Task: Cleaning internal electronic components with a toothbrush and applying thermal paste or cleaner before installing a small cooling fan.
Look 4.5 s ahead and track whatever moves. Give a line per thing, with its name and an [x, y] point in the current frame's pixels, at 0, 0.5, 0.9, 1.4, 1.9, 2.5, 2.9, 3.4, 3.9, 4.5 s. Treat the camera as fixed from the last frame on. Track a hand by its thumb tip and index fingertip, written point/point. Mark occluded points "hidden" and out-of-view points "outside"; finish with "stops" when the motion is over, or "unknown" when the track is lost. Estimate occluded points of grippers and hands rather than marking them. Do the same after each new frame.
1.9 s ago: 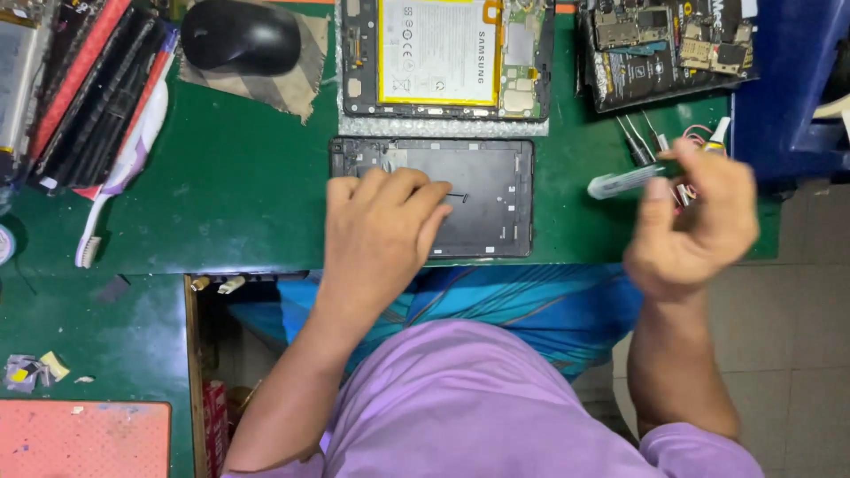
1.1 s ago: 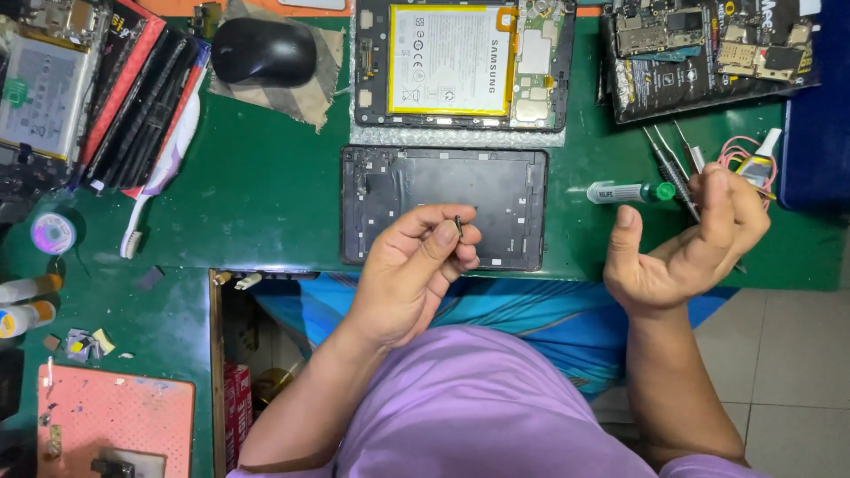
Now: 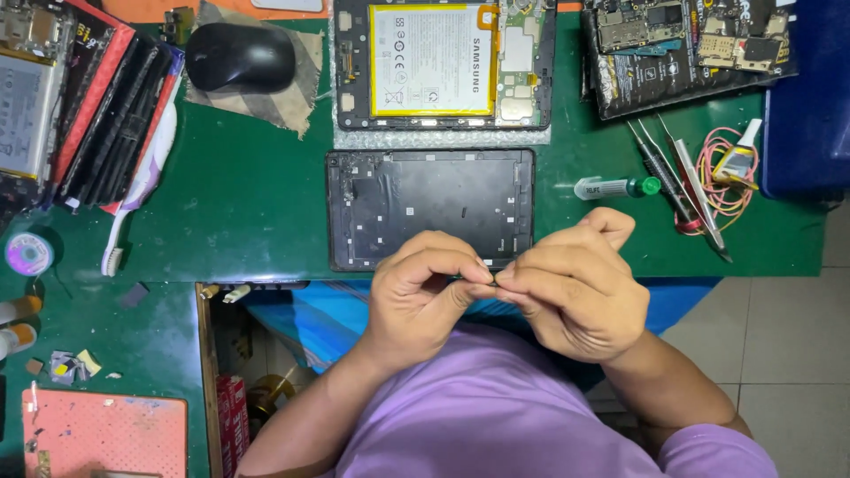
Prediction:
white and purple toothbrush: [138, 189] [138, 189] [138, 189] [138, 189] [138, 189] [150, 188] [138, 221] [372, 299] [422, 302] [473, 298]
longer thin black button strip: [491, 280] [498, 286] [503, 279] [494, 274] [444, 263] [280, 296] [270, 307] [297, 287] [319, 286] [325, 301]
left hand: [488, 286]/[483, 276] [479, 287]/[478, 279] [481, 291]/[465, 265] [482, 286]/[453, 271] [436, 265]/[428, 253] [285, 306]/[269, 280] [272, 309]/[269, 303] [293, 293]/[294, 283] [319, 288]/[337, 278] [318, 307]/[326, 299]
right hand: [506, 289]/[502, 282] [493, 285]/[512, 278] [513, 289]/[508, 279] [519, 281]/[506, 268] [458, 264]/[449, 268] [138, 206]/[149, 194] [113, 233]/[126, 223] [393, 337]/[354, 310] [444, 329]/[414, 305] [488, 330]/[469, 304]

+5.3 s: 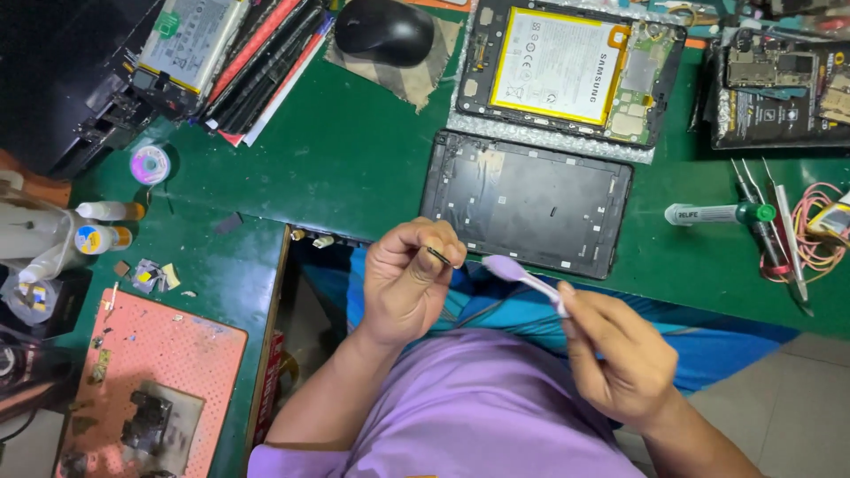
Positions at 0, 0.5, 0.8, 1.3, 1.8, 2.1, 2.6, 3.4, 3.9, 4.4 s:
white and purple toothbrush: [556, 299] [656, 286] [660, 289] [639, 285] [576, 268] [572, 268] [564, 289] [596, 284] [714, 335] [470, 270]
longer thin black button strip: [440, 256] hidden hidden hidden hidden hidden hidden [506, 207] stops
shorter thin black button strip: [552, 211] [552, 211] [560, 212] [561, 197] [542, 210] [529, 210] [504, 214] [504, 225] [539, 207] [538, 222]
left hand: [432, 256]/[440, 252] [525, 218]/[518, 214] [565, 217]/[555, 212] [560, 203]/[559, 203] [536, 223]/[539, 222] [525, 224]/[531, 219] [502, 220]/[509, 219] [505, 231]/[511, 240] [531, 206]/[537, 207] [481, 280]/[496, 276]
right hand: [572, 323]/[566, 298] [653, 311]/[661, 283] [656, 310]/[661, 282] [636, 317]/[644, 283] [579, 302]/[586, 271] [574, 301]/[582, 273] [574, 317]/[580, 288] [591, 313]/[602, 274] [689, 347]/[708, 316] [509, 342]/[522, 299]

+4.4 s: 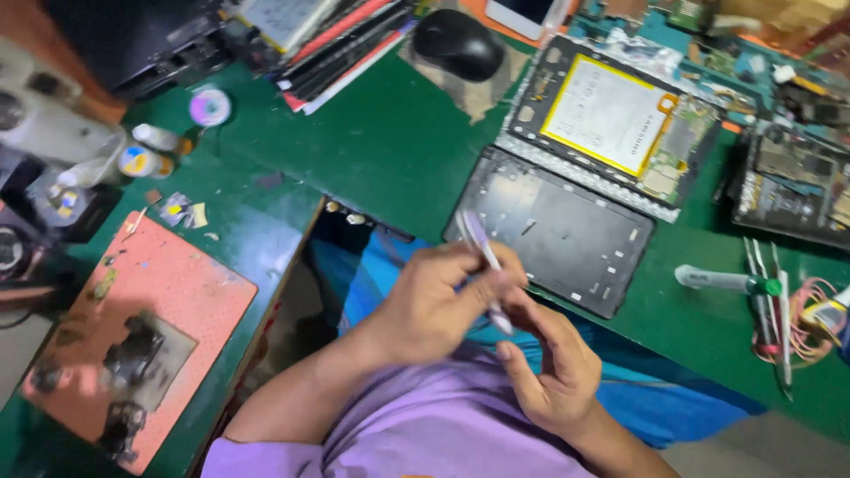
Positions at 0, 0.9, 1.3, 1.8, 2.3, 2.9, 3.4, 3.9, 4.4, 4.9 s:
white and purple toothbrush: [487, 268] [299, 141] stops
shorter thin black button strip: [547, 247] [547, 247] [547, 247] [547, 247] [547, 247] [560, 219] [605, 247] [620, 255] [609, 261] [595, 250]
small blue circuit board vise: hidden hidden hidden hidden hidden [536, 179] [574, 204] [576, 230] [584, 228] [583, 226]
left hand: [504, 274]/[516, 275] [295, 373]/[265, 392] outside outside unknown
right hand: [505, 346]/[526, 308] [502, 313]/[500, 303] [409, 333]/[397, 308] [410, 337]/[398, 309] [433, 304]/[422, 273] [565, 231]/[568, 216] [611, 249]/[613, 242] [627, 260]/[627, 258] [615, 269]/[622, 253] [601, 251]/[600, 250]

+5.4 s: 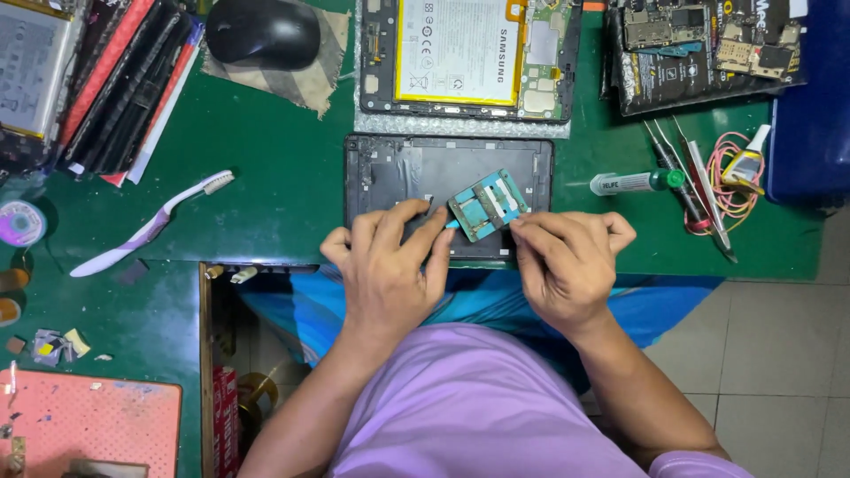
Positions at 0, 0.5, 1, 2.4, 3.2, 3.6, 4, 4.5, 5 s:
shorter thin black button strip: [511, 226] [497, 235] [497, 240] [487, 239] [485, 236] [484, 233] [481, 232] [479, 231] [479, 221]
right hand: [518, 224]/[514, 228] [504, 232]/[512, 225] [499, 240]/[501, 238] [494, 240]/[495, 241] [490, 238]/[489, 239] [492, 236]/[490, 238] [491, 233]/[489, 239] [488, 235]/[487, 240] [485, 240]/[492, 234]

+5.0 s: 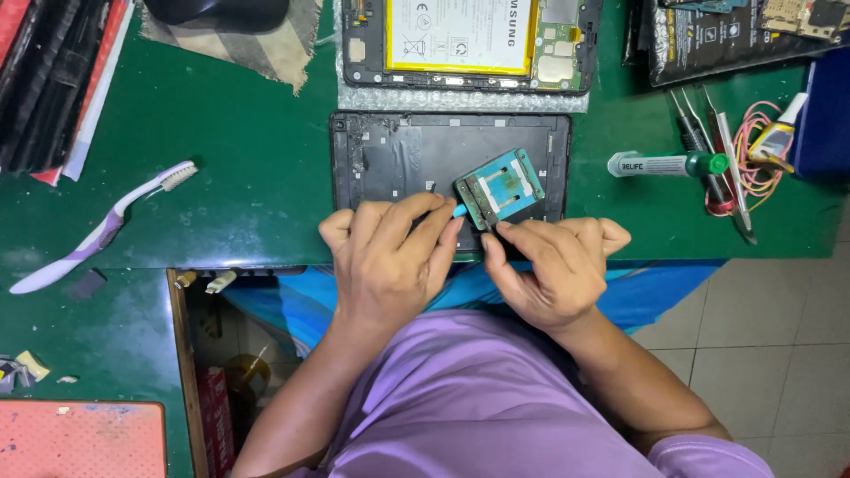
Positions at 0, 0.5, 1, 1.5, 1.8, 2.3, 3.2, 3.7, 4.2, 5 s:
green-tipped flux syringe: [661, 165] [661, 165] [661, 165] [661, 165] [661, 165] [651, 267] [510, 346] [521, 280] [487, 244] [489, 290]
small blue circuit board vise: [498, 189] [496, 187] [481, 175] stops
small green syringe cap: [717, 163] [717, 163] [717, 163] [717, 163] [717, 163] [703, 279] [662, 216] [645, 190] stops
metal tweezers with red grip: [726, 163] [726, 163] [726, 163] [726, 163] [726, 163] [726, 163] [726, 163] [729, 145] [770, 163] [586, 308]
left hand: [458, 217]/[453, 207] [454, 214]/[456, 216] [461, 221]/[461, 230] [478, 226]/[471, 243] [561, 259]/[545, 262] [679, 291]/[676, 261] [557, 330]/[591, 347] [549, 300]/[558, 253] [487, 268]/[488, 205] [457, 348]/[463, 255]
right hand: [491, 234]/[498, 227] [492, 235]/[498, 224] [497, 228]/[506, 212] [718, 210]/[728, 206] [726, 192]/[768, 161] [697, 290]/[721, 264] [680, 323]/[659, 310] [730, 180]/[731, 162] [789, 204]/[802, 202] [605, 323]/[586, 292]

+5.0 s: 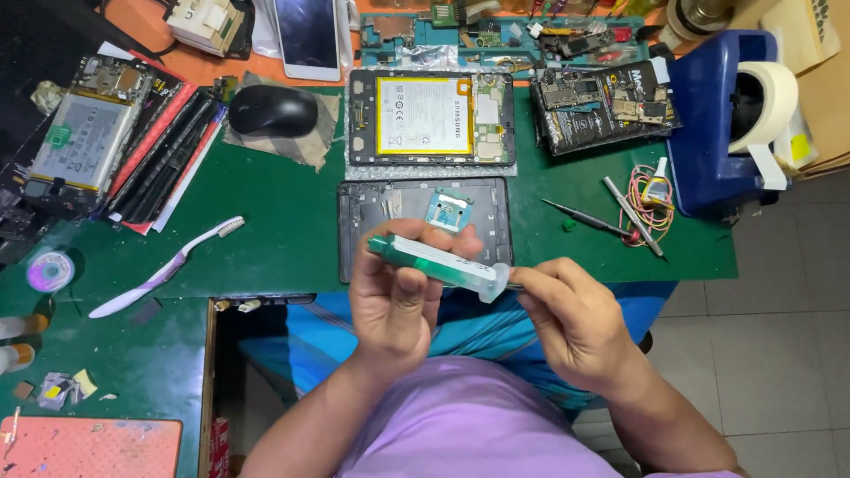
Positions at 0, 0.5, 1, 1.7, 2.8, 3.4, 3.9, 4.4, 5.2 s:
green-tipped flux syringe: [438, 264] [488, 286] [499, 284] [498, 280] [452, 278] [457, 281] [459, 283] [432, 277] [301, 225]
metal tweezers with red grip: [514, 285] [536, 312] hidden hidden [624, 291] [594, 318] [590, 316] [609, 310] [542, 259]
left hand: [407, 275]/[414, 231] [482, 294]/[484, 264] [499, 287]/[494, 258] [499, 280]/[495, 256] [473, 290]/[446, 262] [475, 286]/[452, 266] [474, 287]/[451, 266] [448, 277]/[422, 260] [310, 219]/[294, 204]
right hand: [529, 295]/[510, 271] [523, 317]/[524, 255] [525, 305]/[501, 292] [522, 302]/[499, 294] [657, 328]/[638, 294] [588, 334]/[582, 299] [579, 328]/[574, 299] [603, 321]/[604, 287] [538, 264]/[544, 251]

